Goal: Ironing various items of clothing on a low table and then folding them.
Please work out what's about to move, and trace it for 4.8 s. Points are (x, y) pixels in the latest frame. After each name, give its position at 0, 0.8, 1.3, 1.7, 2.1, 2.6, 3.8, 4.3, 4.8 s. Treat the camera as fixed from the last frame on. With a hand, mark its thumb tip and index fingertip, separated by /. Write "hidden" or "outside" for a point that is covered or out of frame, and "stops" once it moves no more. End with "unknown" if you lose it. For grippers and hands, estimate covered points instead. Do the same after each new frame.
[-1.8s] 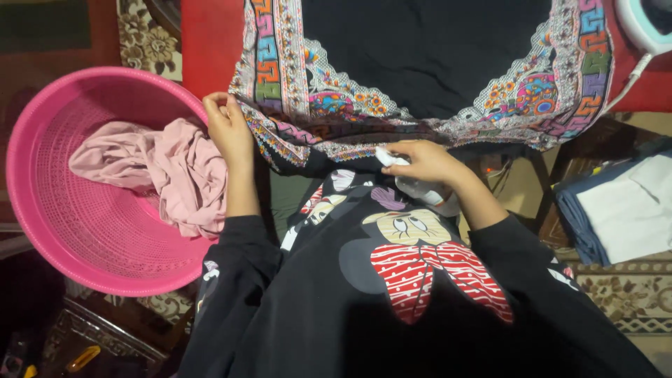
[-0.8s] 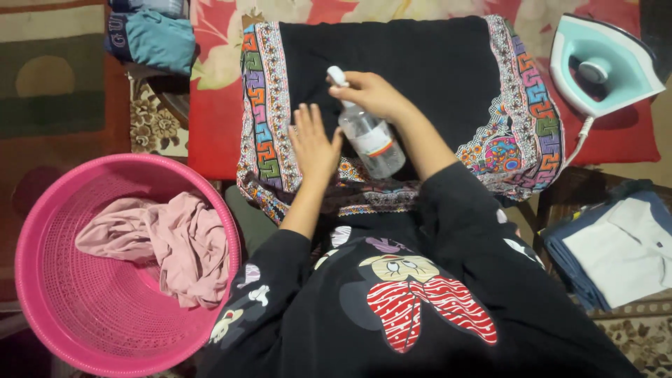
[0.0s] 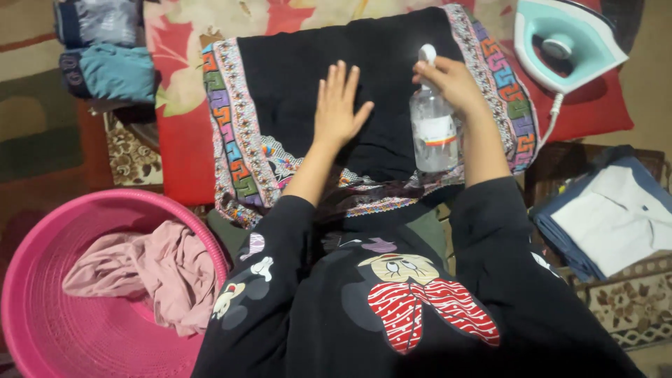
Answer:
black garment with colorful patterned border: (380, 110) (380, 110) (380, 110) (380, 110) (382, 117) (373, 107) (362, 102) (330, 93) (356, 86)
clear plastic spray bottle: (433, 121) (486, 151) (471, 233) (476, 245) (478, 240) (588, 169) (383, 194) (423, 175) (564, 182)
left hand: (368, 104)/(350, 69) (414, 153)/(416, 119) (414, 160)/(417, 126) (392, 232)/(401, 208) (393, 202)/(386, 201) (394, 201)/(385, 189) (306, 151)/(292, 127) (373, 97)/(362, 67) (419, 123)/(416, 90)
right hand: (419, 65)/(415, 69) (472, 99)/(469, 101) (469, 192)/(469, 180) (461, 210)/(461, 200) (475, 207)/(480, 193) (614, 157)/(640, 160) (368, 152)/(366, 141) (422, 125)/(417, 130) (601, 157)/(614, 157)

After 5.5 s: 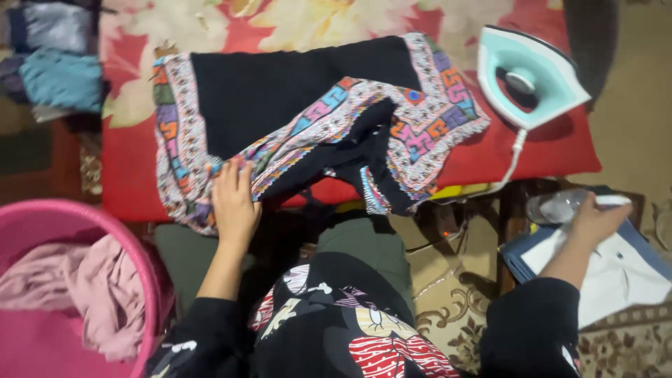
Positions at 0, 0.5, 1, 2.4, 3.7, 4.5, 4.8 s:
black garment with colorful patterned border: (310, 121) (328, 126) (320, 146) (336, 135) (332, 166) (335, 146) (277, 205)
clear plastic spray bottle: (565, 206) (537, 219) stops
left hand: (252, 198)/(246, 163) (320, 230)/(320, 203) (261, 173)/(235, 149) (216, 164)/(220, 165) (200, 219)/(186, 203) (111, 197)/(96, 175) outside
right hand: (589, 194)/(621, 194) (483, 133)/(510, 110) (287, 111)/(289, 76) (367, 167)/(350, 170) (375, 174)/(357, 159) (442, 176)/(423, 137) unknown

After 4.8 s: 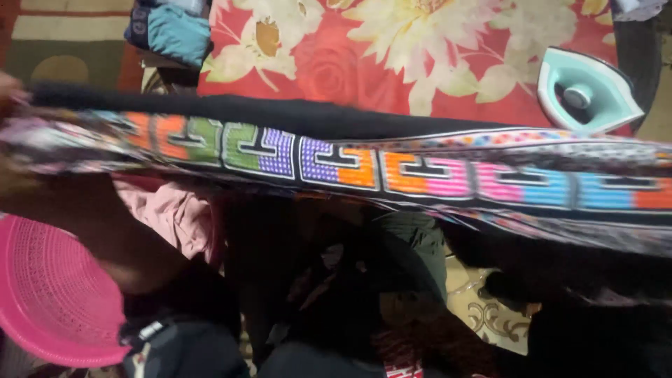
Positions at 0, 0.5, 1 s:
black garment with colorful patterned border: (357, 168) (339, 180) (304, 170)
left hand: (128, 99)/(123, 85) (210, 114)/(209, 93) (361, 160)/(367, 151)

